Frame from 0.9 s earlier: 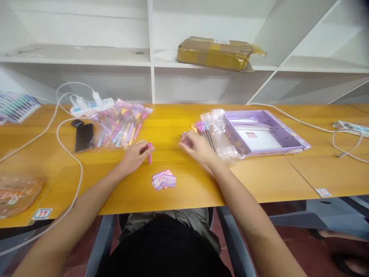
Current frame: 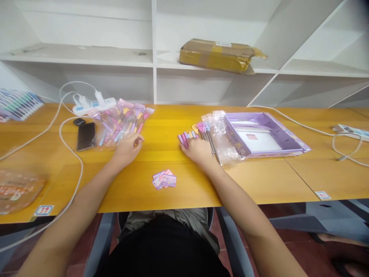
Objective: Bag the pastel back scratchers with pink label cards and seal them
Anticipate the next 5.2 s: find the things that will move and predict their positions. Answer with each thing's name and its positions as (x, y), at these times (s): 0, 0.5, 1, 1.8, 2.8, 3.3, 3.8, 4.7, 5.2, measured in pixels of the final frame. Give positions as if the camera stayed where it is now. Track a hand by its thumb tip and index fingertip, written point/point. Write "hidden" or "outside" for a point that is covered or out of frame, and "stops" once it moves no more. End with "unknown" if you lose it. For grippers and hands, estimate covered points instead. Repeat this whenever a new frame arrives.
pink-clawed metal back scratcher: (141, 126) (141, 126) (141, 126) (141, 126) (145, 131) (155, 147) (157, 146) (139, 165) (134, 161)
pink handle grip: hidden hidden hidden hidden (141, 140) (146, 152) (148, 152) (123, 180) (119, 179)
clear plastic sleeve bag: hidden hidden hidden (143, 125) (148, 128) (162, 143) (164, 142) (150, 158) (145, 148)
pink label card: (150, 111) (150, 111) (150, 111) (150, 111) (157, 116) (178, 136) (181, 137) (165, 149) (173, 162)
left hand: (140, 141)/(142, 142) (137, 141)/(140, 142) (137, 141)/(139, 138) (135, 140)/(134, 134) (141, 143)/(140, 137) (150, 151)/(152, 147) (147, 155)/(153, 149) (159, 162)/(164, 151) (152, 151)/(149, 148)
right hand: (181, 144)/(188, 144) (180, 140)/(187, 138) (182, 140)/(181, 135) (180, 141)/(179, 138) (180, 142)/(178, 141) (179, 143)/(179, 140) (178, 139)/(179, 135) (174, 145)/(170, 148) (173, 155)/(175, 158)

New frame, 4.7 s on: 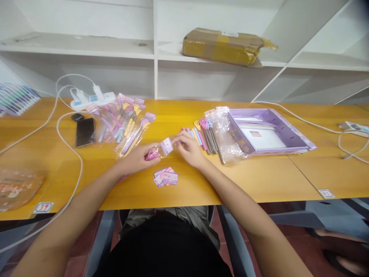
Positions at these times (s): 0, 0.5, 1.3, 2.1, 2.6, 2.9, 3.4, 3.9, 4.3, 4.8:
pink-clawed metal back scratcher: (140, 163) (134, 158) (167, 146) (164, 152) (164, 152) (165, 144) (174, 153) (178, 146) (226, 125) (225, 122)
pink handle grip: (123, 178) (119, 177) (152, 155) (151, 157) (152, 156) (153, 151) (157, 154) (152, 145) (129, 132) (149, 140)
clear plastic sleeve bag: (151, 155) (146, 145) (192, 128) (232, 114) (225, 133) (227, 137) stops
pink label card: (167, 146) (174, 159) (167, 177) stops
left hand: (160, 160)/(166, 148) (153, 148)/(150, 145) (159, 159)/(152, 162) (159, 159)/(149, 162) (159, 157)/(151, 162) (158, 151)/(157, 153) (157, 155)/(158, 159) (153, 145)/(153, 148) (142, 136)/(143, 138) (150, 142)/(149, 144)
right hand: (176, 142)/(172, 145) (174, 153)/(177, 156) (201, 126)/(198, 128) (237, 107)/(239, 106) (226, 123)/(218, 122) (192, 135)/(193, 133) (163, 149)/(172, 160) (173, 141)/(183, 152) (222, 120)/(221, 135) (220, 116)/(226, 119)

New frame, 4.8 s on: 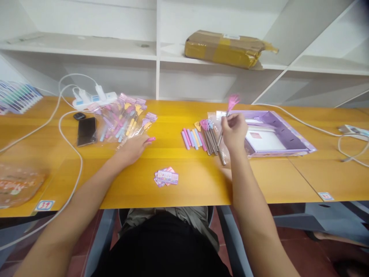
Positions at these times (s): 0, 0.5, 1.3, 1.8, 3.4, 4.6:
pink-clawed metal back scratcher: (225, 123) (207, 137) (211, 136) (211, 136) (211, 136) hidden
pink handle grip: (150, 140) (151, 141) (173, 137) (188, 138) hidden hidden
yellow-clawed metal back scratcher: (141, 133) (141, 133) (141, 133) (141, 133) hidden (136, 171)
clear plastic sleeve bag: (141, 133) (141, 133) (141, 133) (141, 133) (143, 171) (138, 170)
pink label card: (151, 117) (151, 117) (151, 117) (151, 117) (169, 146) (185, 133)
left hand: (151, 142)/(150, 144) (152, 143)/(149, 147) (153, 143)/(154, 143) (140, 144)/(137, 139) unknown
right hand: (221, 117)/(226, 120) (204, 132)/(203, 131) (174, 148)/(178, 151) (190, 137)/(193, 140) (175, 143)/(177, 134) (187, 134)/(186, 139)

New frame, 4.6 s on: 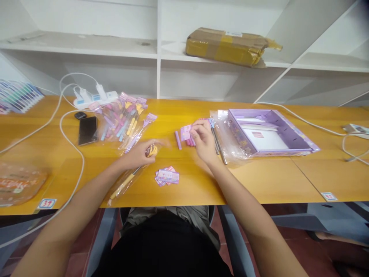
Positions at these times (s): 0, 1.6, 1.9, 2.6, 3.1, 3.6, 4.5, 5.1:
yellow-clawed metal back scratcher: (137, 170) (165, 151) (167, 147) (174, 154) (178, 152) (181, 152) (196, 147) (250, 118)
yellow handle grip: (119, 191) (149, 157) (152, 153) (159, 156) (160, 152) (161, 152) (159, 149) (154, 144)
clear plastic sleeve bag: (138, 168) (239, 121) (230, 134) stops
pink label card: (186, 132) (170, 183) stops
left hand: (155, 157)/(163, 147) (162, 156)/(163, 160) (162, 151)/(164, 154) (163, 158)/(163, 159) (162, 154)/(165, 154) (162, 154)/(163, 157) (158, 150)/(159, 152) (155, 146)/(155, 148)
right hand: (188, 133)/(187, 138) (236, 118)/(237, 122) (233, 125)/(237, 120) (166, 152)/(174, 161) (169, 150)/(181, 159) (172, 151)/(185, 159) (199, 143)/(214, 152) (252, 111)/(253, 116)

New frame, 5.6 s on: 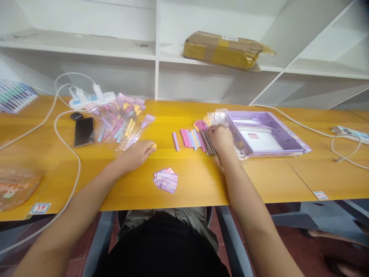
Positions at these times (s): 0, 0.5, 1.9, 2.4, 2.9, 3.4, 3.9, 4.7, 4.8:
yellow handle grip: (153, 146) (161, 150) (179, 138) (179, 138) stops
purple-clawed metal back scratcher: (137, 134) (137, 134) (139, 137) (143, 159) (142, 161) (140, 161) (144, 154) (158, 151) (161, 153)
purple handle grip: (128, 148) (128, 148) hidden hidden hidden (122, 171) (131, 165) (144, 157) (146, 157)
clear plastic sleeve bag: (138, 133) (138, 133) (141, 135) (154, 154) (152, 156) (150, 157) (156, 148) (187, 133) (193, 133)
pink label card: (149, 119) (149, 119) (152, 122) (169, 144) (167, 149) (166, 150) (170, 188) stops
left hand: (155, 148)/(154, 152) (159, 145)/(157, 148) (138, 141)/(138, 131) (152, 162)/(152, 158) (159, 160)/(166, 150) (157, 161)/(163, 153) (159, 157)/(157, 146) (159, 160)/(156, 162) (159, 161)/(157, 162)
right hand: (211, 128)/(210, 132) (167, 155)/(167, 150) (182, 139)/(184, 140) (171, 149)/(172, 134) (177, 144)/(175, 146) (173, 147)/(172, 149) (166, 160)/(165, 157) (192, 135)/(190, 138) (193, 132)/(191, 137)

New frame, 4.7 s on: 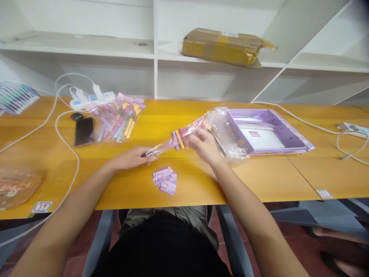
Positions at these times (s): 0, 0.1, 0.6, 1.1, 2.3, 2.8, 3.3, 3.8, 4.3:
purple-clawed metal back scratcher: (157, 150) (159, 152) (163, 149) (162, 146) (177, 153) (180, 151) (259, 117) (220, 133) (217, 139)
purple handle grip: (142, 156) (145, 157) (150, 154) (147, 152) (158, 155) (157, 153) (145, 138) (146, 140) (150, 150)
clear plastic sleeve bag: (183, 132) (190, 132) (234, 119) (230, 135) stops
left hand: (157, 159)/(155, 162) (158, 160)/(156, 162) (157, 153)/(152, 162) (156, 151)/(160, 149) (158, 155)/(165, 155) (158, 155)/(163, 153) (146, 138)/(146, 142) (149, 141)/(148, 144) (152, 138)/(150, 142)
right hand: (191, 134)/(188, 137) (191, 131)/(190, 136) (238, 116)/(238, 115) (207, 126)/(207, 125) (165, 151)/(179, 159) (167, 151)/(182, 158) (258, 109)/(254, 119) (210, 127)/(210, 127) (180, 138)/(182, 140)

